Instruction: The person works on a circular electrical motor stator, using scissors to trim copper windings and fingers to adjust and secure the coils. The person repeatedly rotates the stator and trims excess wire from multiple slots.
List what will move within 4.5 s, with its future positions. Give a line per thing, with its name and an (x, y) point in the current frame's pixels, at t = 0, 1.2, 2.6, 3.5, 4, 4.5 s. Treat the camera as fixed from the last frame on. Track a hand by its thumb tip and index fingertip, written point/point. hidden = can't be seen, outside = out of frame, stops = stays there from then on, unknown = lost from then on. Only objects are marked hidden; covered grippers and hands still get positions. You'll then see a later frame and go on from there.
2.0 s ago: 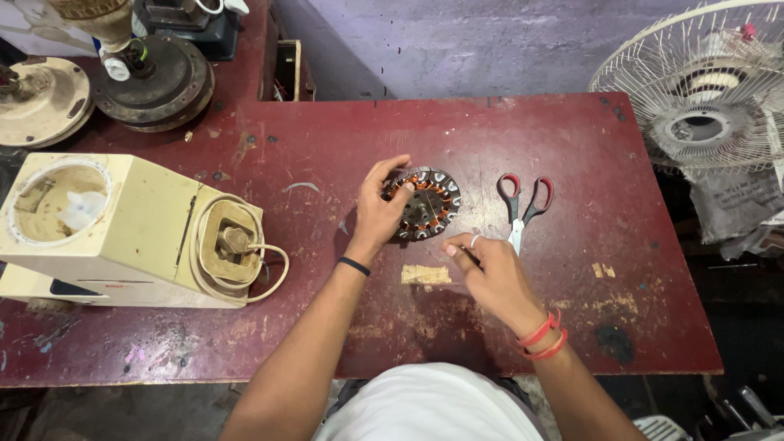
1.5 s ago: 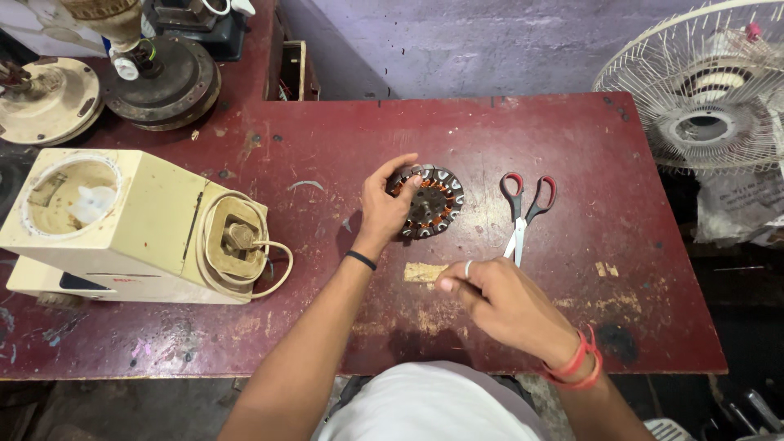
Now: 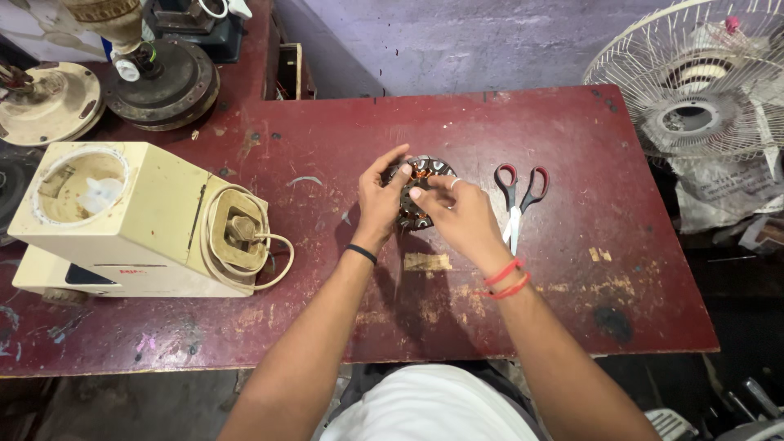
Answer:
circular motor stator with copper windings: (419, 192) (423, 181) (417, 163) (419, 164) stops
left hand: (408, 169)/(407, 149) (417, 157)/(417, 129) (404, 144)/(414, 109) (421, 143)/(412, 107) (414, 140)/(413, 122) (416, 145)/(420, 134)
right hand: (414, 193)/(430, 181) (434, 199)/(431, 203) (422, 125)/(423, 121) (421, 131)/(415, 128) (422, 130)/(424, 126) (438, 144)/(441, 152)

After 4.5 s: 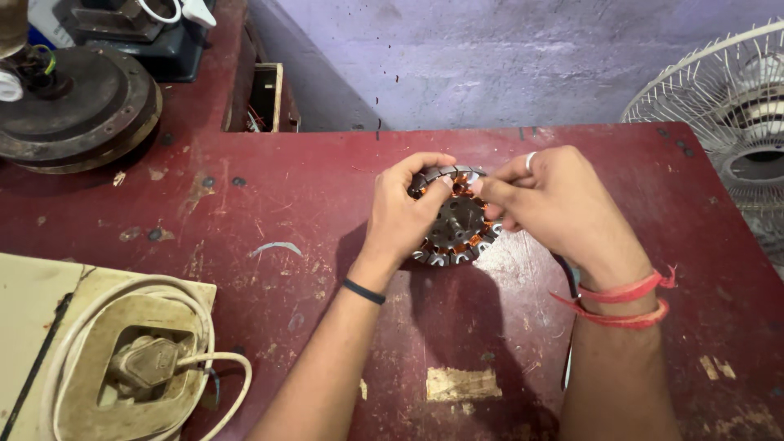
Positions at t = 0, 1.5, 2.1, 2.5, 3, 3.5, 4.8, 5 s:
left hand: (445, 182)/(449, 165) (444, 185)/(463, 168) (447, 181)/(447, 194) (448, 186)/(455, 161) (452, 187)/(453, 160) (449, 190)/(452, 165) (450, 183)/(460, 165) (447, 184)/(455, 159)
right hand: (483, 183)/(484, 195) (499, 188)/(492, 185) (484, 200)/(484, 210) (507, 259)/(483, 258) (407, 294)/(409, 287) (378, 298)/(378, 289) (495, 159)/(494, 147) (473, 177)/(468, 161)

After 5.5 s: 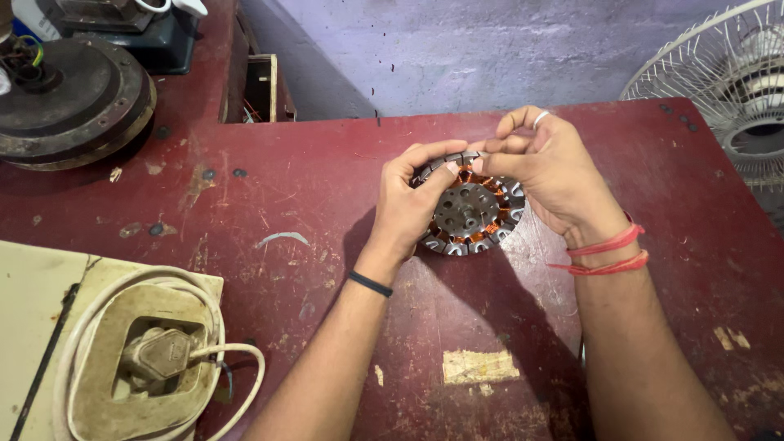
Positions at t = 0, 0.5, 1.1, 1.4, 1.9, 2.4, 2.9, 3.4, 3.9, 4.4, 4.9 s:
left hand: (457, 165)/(463, 145) (463, 171)/(476, 145) (449, 181)/(475, 185) (461, 173)/(479, 179) (460, 168)/(470, 141) (473, 176)/(469, 149) (467, 178)/(468, 150) (451, 168)/(459, 155) (459, 166)/(462, 154) (458, 167)/(461, 164) (454, 163)/(447, 137)
right hand: (486, 158)/(503, 133) (506, 171)/(518, 166) (508, 256)/(497, 258) (497, 141)/(494, 144) (485, 131)/(485, 127) (490, 143)/(510, 138) (501, 180)/(502, 175) (495, 196)/(506, 204) (478, 219)/(490, 226) (476, 155)/(476, 131) (476, 159)/(478, 131)

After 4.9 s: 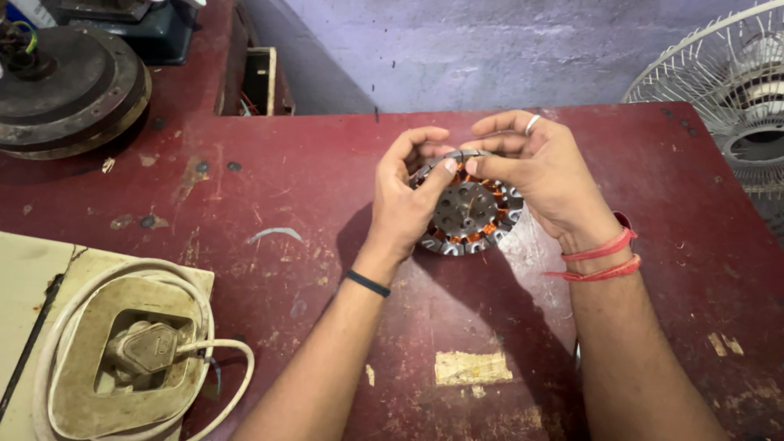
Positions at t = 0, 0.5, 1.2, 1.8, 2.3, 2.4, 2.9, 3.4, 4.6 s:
left hand: (452, 164)/(446, 138) (455, 171)/(460, 147) (453, 178)/(483, 172) (450, 175)/(479, 176) (453, 179)/(477, 180) (457, 178)/(480, 178) (459, 179)/(477, 180) (460, 170)/(472, 128) (462, 171)/(465, 134)
right hand: (475, 161)/(477, 133) (483, 163)/(492, 130) (488, 238)/(472, 245) (372, 374)/(383, 351) (461, 335)/(448, 337) (464, 404)/(450, 404) (634, 404)/(639, 409) (455, 195)/(484, 203) (490, 133)/(488, 133)

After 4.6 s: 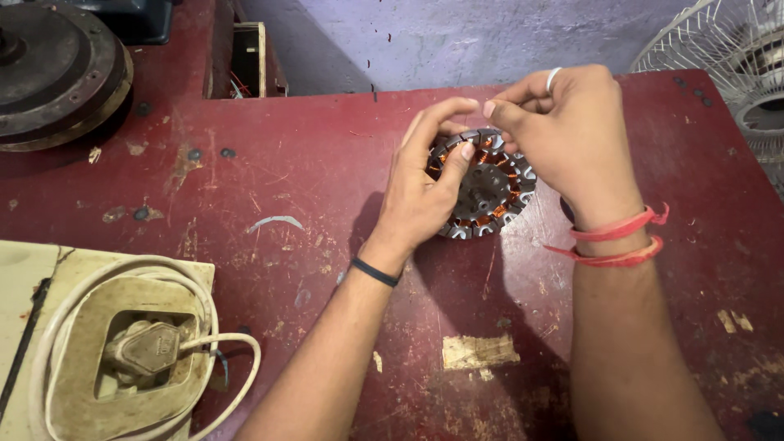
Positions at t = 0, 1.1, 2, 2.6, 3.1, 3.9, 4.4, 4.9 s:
left hand: (467, 148)/(471, 107) (462, 149)/(468, 131) (460, 144)/(478, 147) (471, 145)/(473, 133) (471, 151)/(469, 137) (477, 147)/(470, 134) (472, 145)/(470, 135) (466, 148)/(466, 141)
right hand: (497, 105)/(495, 105) (511, 149)/(510, 149) (508, 156)/(506, 165) (508, 172)/(517, 176) (490, 177)/(502, 179) (524, 116)/(526, 83) (502, 138)/(496, 105) (492, 146)/(499, 118)

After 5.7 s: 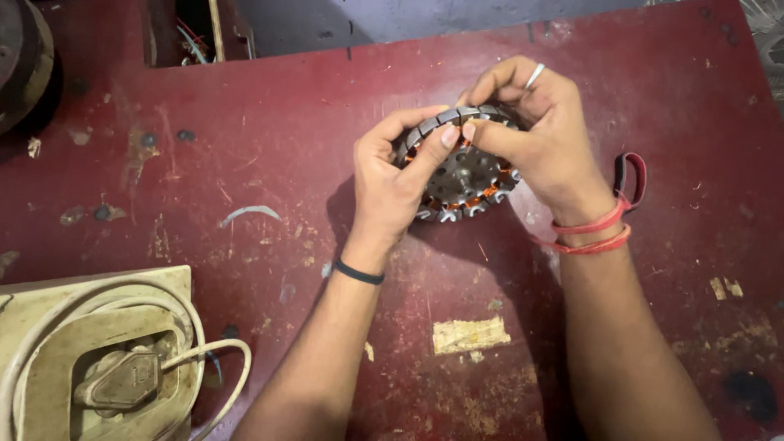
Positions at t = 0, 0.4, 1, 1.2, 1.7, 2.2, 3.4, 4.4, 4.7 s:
circular motor stator with copper windings: (459, 164) (463, 166) (479, 169) (480, 175) (481, 186) (482, 184) (476, 194) (486, 192) (473, 187)
left hand: (451, 134)/(448, 115) (451, 135)/(447, 122) (451, 227)/(449, 240) (467, 243)/(486, 243) (479, 312)/(499, 308) (482, 429)/outside (468, 436)/outside (484, 140)/(481, 107) (473, 142)/(470, 109)
right hand: (469, 128)/(479, 102) (466, 130)/(467, 78) (485, 133)/(489, 104) (483, 139)/(483, 114) (484, 147)/(482, 126) (483, 143)/(485, 124) (481, 154)/(482, 131) (510, 174)/(528, 117) (526, 194)/(526, 183)

